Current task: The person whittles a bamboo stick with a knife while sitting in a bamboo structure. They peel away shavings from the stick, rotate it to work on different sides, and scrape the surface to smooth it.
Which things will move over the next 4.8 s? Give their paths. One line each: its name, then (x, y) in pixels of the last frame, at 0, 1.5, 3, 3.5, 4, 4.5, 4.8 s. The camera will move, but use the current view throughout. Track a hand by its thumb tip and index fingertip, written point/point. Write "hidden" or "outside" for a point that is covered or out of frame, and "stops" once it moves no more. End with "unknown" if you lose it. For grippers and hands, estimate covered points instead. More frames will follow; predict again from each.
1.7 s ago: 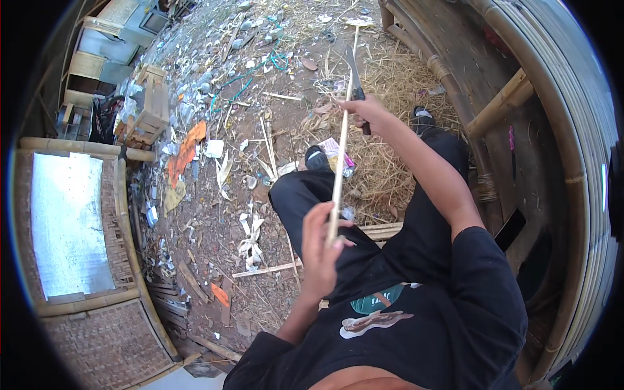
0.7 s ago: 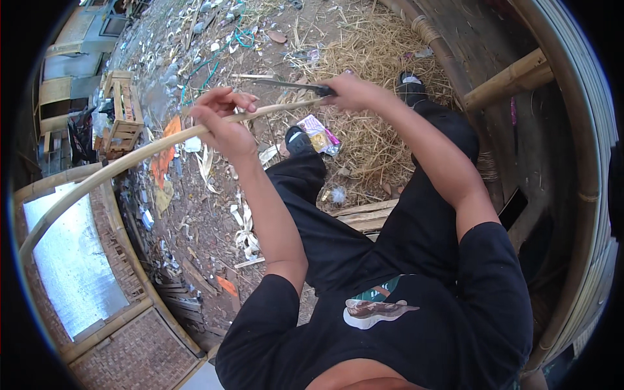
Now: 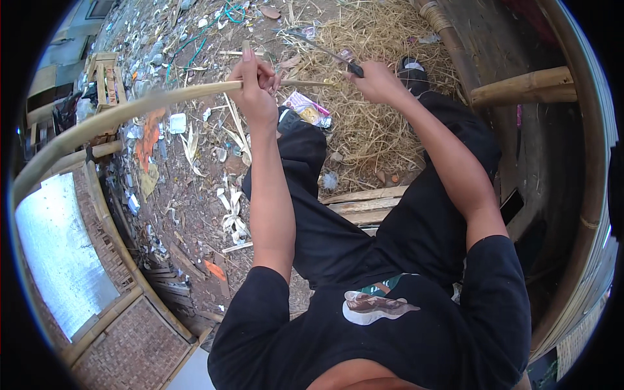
long pale bamboo stick: (219, 88) (215, 70) (229, 90) (251, 71) (245, 74) (290, 58) (270, 67)
black-handled knife: (341, 60) (350, 118) (325, 103) (331, 97) (312, 97) (339, 112) (351, 120)
left hand: (235, 51)/(264, 74) (209, 41)/(242, 67) (231, 63)/(256, 89) (260, 45)/(277, 77) (249, 46)/(271, 77) (299, 29)/(315, 67) (281, 35)/(294, 74)
right hand: (346, 72)/(365, 81) (344, 120)/(350, 125) (324, 110)/(329, 111) (331, 107)/(336, 110) (311, 108)/(318, 112) (376, 122)/(382, 123) (347, 124)/(351, 128)

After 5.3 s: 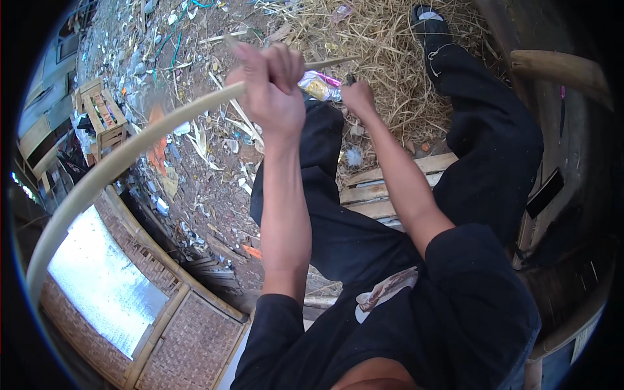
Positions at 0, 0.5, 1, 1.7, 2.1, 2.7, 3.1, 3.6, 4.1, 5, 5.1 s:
long pale bamboo stick: (234, 91) (236, 73) (229, 78) (225, 66) (242, 82) (210, 117) (210, 104) (166, 172) (209, 273) (253, 234) (258, 242)
black-handled knife: (349, 77) hidden hidden (354, 80) (337, 75) (337, 81) (341, 78) (345, 74) (335, 88) (343, 45) (347, 39)
left hand: (235, 49)/(280, 89) (238, 27)/(279, 69) (234, 29)/(276, 71) (210, 28)/(262, 65) (231, 47)/(281, 72) (189, 83)/(237, 96) (199, 72)/(247, 92) (137, 152)/(196, 154) (146, 324)/(194, 316) (213, 314)/(243, 300) (222, 303)/(236, 286)
right hand: (342, 86)/(349, 92) (358, 75)/(366, 74) (352, 76)/(358, 77) (349, 86)/(356, 93) (331, 88)/(340, 94) (333, 85)/(341, 89) (351, 76)/(357, 76) (344, 86)/(354, 87) (342, 99)/(351, 97) (313, 47)/(301, 71) (315, 49)/(307, 64)

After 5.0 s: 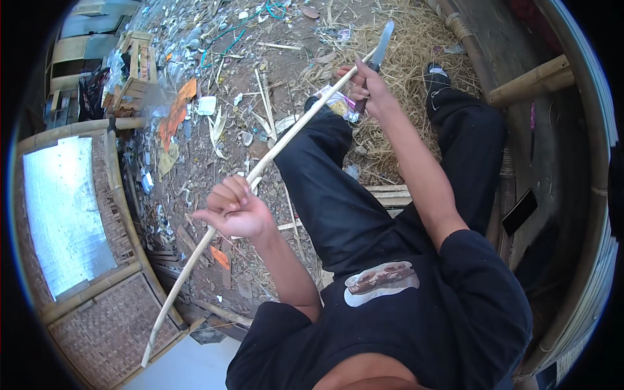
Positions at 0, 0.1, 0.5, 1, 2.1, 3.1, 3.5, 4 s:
long pale bamboo stick: (270, 156) (268, 171) (332, 196) (361, 198) (350, 103) (353, 92) (350, 93) (356, 95)
black-handled knife: (376, 60) (380, 57) (404, 39) (437, 29) (361, 87) (376, 70) (375, 72) (366, 84)
left hand: (190, 218)/(231, 213) (202, 216)/(232, 195) (304, 231)/(346, 234) (355, 231)/(362, 227) (357, 105)/(356, 111) (358, 90)/(363, 95) (354, 90)/(361, 96) (369, 94)/(365, 99)
right hand: (358, 56)/(345, 69) (359, 57)/(350, 66) (374, 39)/(370, 49) (400, 23)/(389, 39) (378, 95)/(384, 91) (381, 82)/(396, 89) (381, 80)/(390, 85) (380, 93)/(390, 93)

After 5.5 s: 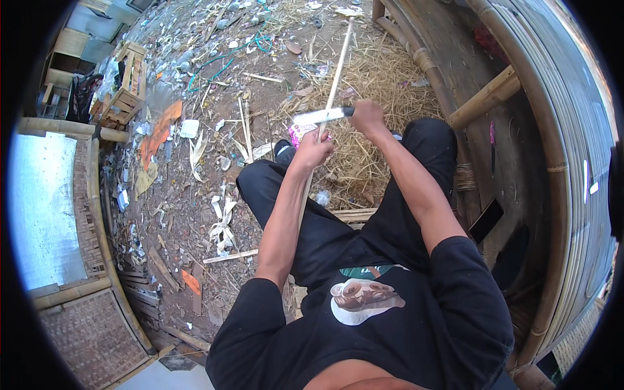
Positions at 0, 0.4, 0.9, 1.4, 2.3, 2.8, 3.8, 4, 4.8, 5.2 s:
long pale bamboo stick: (321, 134) (317, 173) (299, 235) (319, 180) (326, 162) (326, 172) (327, 194) (331, 217) (322, 181) (319, 166)
black-handled knife: (338, 113) (343, 112) (384, 86) (363, 85) (339, 134) (334, 145) (355, 132) (383, 112) (328, 141) (320, 155)
left hand: (333, 147)/(325, 138) (331, 186)/(321, 175) (319, 251)/(305, 250) (318, 177)/(329, 184) (333, 148)/(334, 152) (332, 147)/(331, 155) (333, 181)/(328, 192) (332, 211)/(327, 220) (327, 174)/(332, 180) (323, 162)/(320, 164)
right hand: (357, 108)/(359, 107) (362, 106)/(366, 106) (382, 98)/(391, 97) (367, 94)/(379, 104) (352, 146)/(360, 141) (350, 148)/(355, 145) (370, 130)/(372, 130) (390, 117)/(394, 118) (346, 144)/(352, 143) (338, 159)/(344, 156)

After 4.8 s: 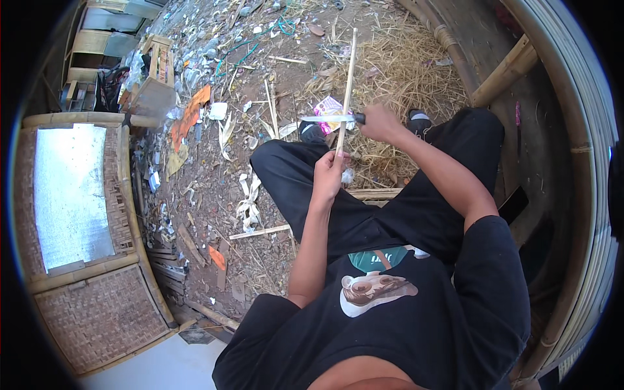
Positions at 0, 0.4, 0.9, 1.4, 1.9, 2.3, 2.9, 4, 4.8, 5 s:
long pale bamboo stick: (338, 156) (335, 142) (353, 168) (333, 147) (326, 144) (331, 146) (327, 200) (327, 205) (318, 211) (319, 203)
black-handled knife: (346, 118) (339, 132) (374, 99) (332, 136) (332, 133) (341, 127) (368, 106) (364, 111) (359, 106) (340, 128)
left hand: (343, 149)/(349, 156) (340, 137)/(337, 139) (353, 165)/(351, 167) (337, 145)/(335, 144) (331, 137)/(332, 136) (334, 143)/(332, 140) (328, 203)/(326, 198) (327, 209)/(325, 207) (319, 217)/(324, 218) (320, 209)/(324, 209)
right hand: (364, 121)/(371, 120) (357, 136)/(363, 132) (383, 109)/(388, 108) (350, 140)/(357, 137) (353, 137)/(359, 135) (355, 125)/(361, 124) (386, 107)/(391, 106) (377, 114)/(382, 111) (370, 119)/(376, 117) (355, 132)/(363, 129)

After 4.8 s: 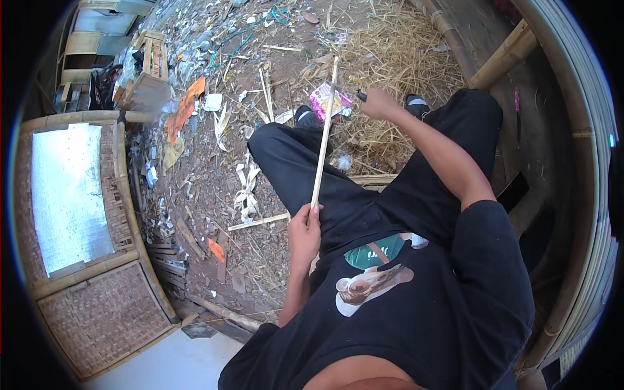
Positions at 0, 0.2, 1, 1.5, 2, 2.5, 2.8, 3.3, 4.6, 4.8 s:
long pale bamboo stick: (315, 199) (316, 191) (312, 190) (316, 187) (322, 183) (320, 182) (321, 179) (318, 181) (313, 180) (311, 180)
black-handled knife: (353, 92) (334, 115) (335, 77) (336, 89) (347, 73) (343, 92) (353, 61) (332, 122) (332, 120) (337, 106)
left hand: (316, 205)/(321, 206) (317, 197)/(321, 197) (314, 198)/(321, 200) (317, 192)/(325, 195) (320, 190)/(327, 193) (319, 188)/(327, 190) (323, 189)/(329, 192) (319, 188)/(326, 190) (312, 181)/(323, 188) (309, 182)/(320, 187)
right hand: (365, 104)/(371, 103) (351, 118)/(358, 115) (352, 88)/(361, 84) (348, 94)/(365, 94) (362, 75)/(374, 75) (363, 97)/(375, 102) (372, 71)/(384, 70) (355, 117)/(367, 111) (349, 118)/(361, 111) (351, 104)/(362, 99)

